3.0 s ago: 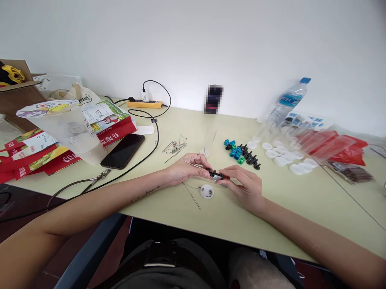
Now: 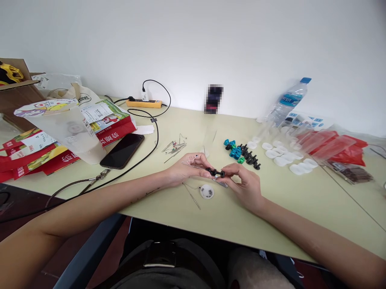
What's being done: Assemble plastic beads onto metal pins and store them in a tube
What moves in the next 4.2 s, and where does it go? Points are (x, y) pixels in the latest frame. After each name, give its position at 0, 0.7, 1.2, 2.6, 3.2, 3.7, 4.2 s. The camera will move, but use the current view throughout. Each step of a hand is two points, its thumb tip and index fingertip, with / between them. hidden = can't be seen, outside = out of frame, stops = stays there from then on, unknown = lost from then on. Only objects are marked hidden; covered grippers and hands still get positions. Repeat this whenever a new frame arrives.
black bead with metal pins: (213, 173) (212, 174) (212, 175) (212, 165) (223, 199) (211, 166) (211, 169)
black plastic stem piece: (222, 174) (222, 177) (219, 177) (215, 190) (217, 181) (218, 173) (217, 170)
left hand: (239, 181)/(238, 173) (239, 181)/(237, 174) (239, 182)/(238, 175) (240, 173)/(238, 169) (251, 206)/(251, 199) (239, 172)/(238, 168) (238, 168)/(241, 171)
right hand: (248, 182)/(251, 177) (246, 187)/(252, 183) (246, 185)/(252, 185) (248, 193)/(244, 189) (245, 193)/(246, 201) (253, 179)/(249, 180) (257, 176)/(246, 174)

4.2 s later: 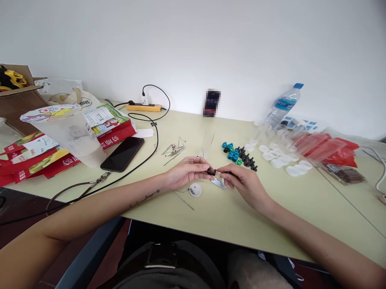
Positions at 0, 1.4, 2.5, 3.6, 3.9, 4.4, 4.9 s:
black bead with metal pins: (210, 171) (199, 152) (216, 176) (217, 180) stops
black plastic stem piece: (216, 173) (225, 176) (227, 177) (225, 182) stops
left hand: (237, 170)/(239, 173) (226, 156)/(225, 155) (241, 180)/(242, 175) (243, 186)/(242, 179) (244, 188)/(241, 180) (244, 189)/(244, 180) (244, 191)/(244, 182)
right hand: (254, 178)/(244, 176) (252, 184)/(246, 180) (258, 187)/(254, 179) (259, 192)/(252, 186) (258, 193)/(253, 184) (256, 191)/(258, 184) (258, 181)/(260, 179)

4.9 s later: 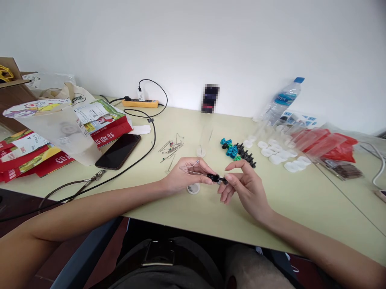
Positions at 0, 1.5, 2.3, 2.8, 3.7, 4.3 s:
black bead with metal pins: (215, 178) (209, 168) (213, 172) (211, 168) (211, 173) (212, 173)
black plastic stem piece: (224, 180) (215, 168) (222, 173) (221, 170) (221, 174) (222, 173)
left hand: (242, 188)/(242, 179) (236, 174)/(235, 167) (239, 177)/(238, 171) (236, 173)/(236, 168) (239, 181)/(237, 172) (239, 181)/(237, 172)
right hand: (256, 178)/(258, 175) (249, 172)/(246, 172) (256, 171)/(249, 171) (252, 179)/(245, 170) (252, 183)/(249, 174) (255, 180)/(251, 175)

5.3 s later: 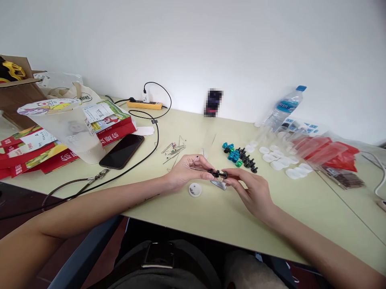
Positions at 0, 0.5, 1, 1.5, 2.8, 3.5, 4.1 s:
black bead with metal pins: (215, 174) (215, 173) (215, 173) (216, 173) (210, 162) (214, 170) (213, 172)
black plastic stem piece: (224, 176) (223, 174) (223, 174) (224, 174) (217, 163) (222, 171) (221, 173)
white round cap with dark spots: (195, 189) (195, 189) (195, 189) (195, 189) (203, 193) stops
left hand: (242, 183)/(239, 174) (242, 182)/(239, 174) (242, 181)/(239, 175) (242, 182)/(239, 175) (236, 171)/(234, 165) (240, 179)/(238, 172) (240, 180)/(237, 174)
right hand: (256, 184)/(253, 177) (256, 184)/(252, 176) (257, 184)/(252, 176) (257, 184)/(253, 176) (235, 205)/(228, 196) (251, 180)/(249, 173) (251, 180)/(247, 175)

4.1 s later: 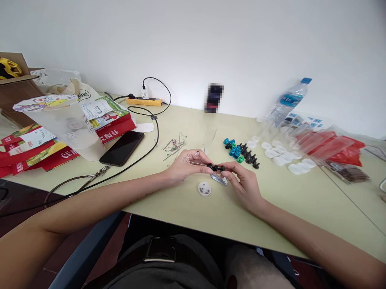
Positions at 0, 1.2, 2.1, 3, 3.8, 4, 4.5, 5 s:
right hand: (252, 176)/(248, 171) (262, 172)/(249, 163) (256, 173)/(248, 165) (249, 176)/(248, 175) (249, 176)/(248, 174) (250, 175)/(248, 181) (250, 174)/(248, 178) (248, 176)/(248, 176)

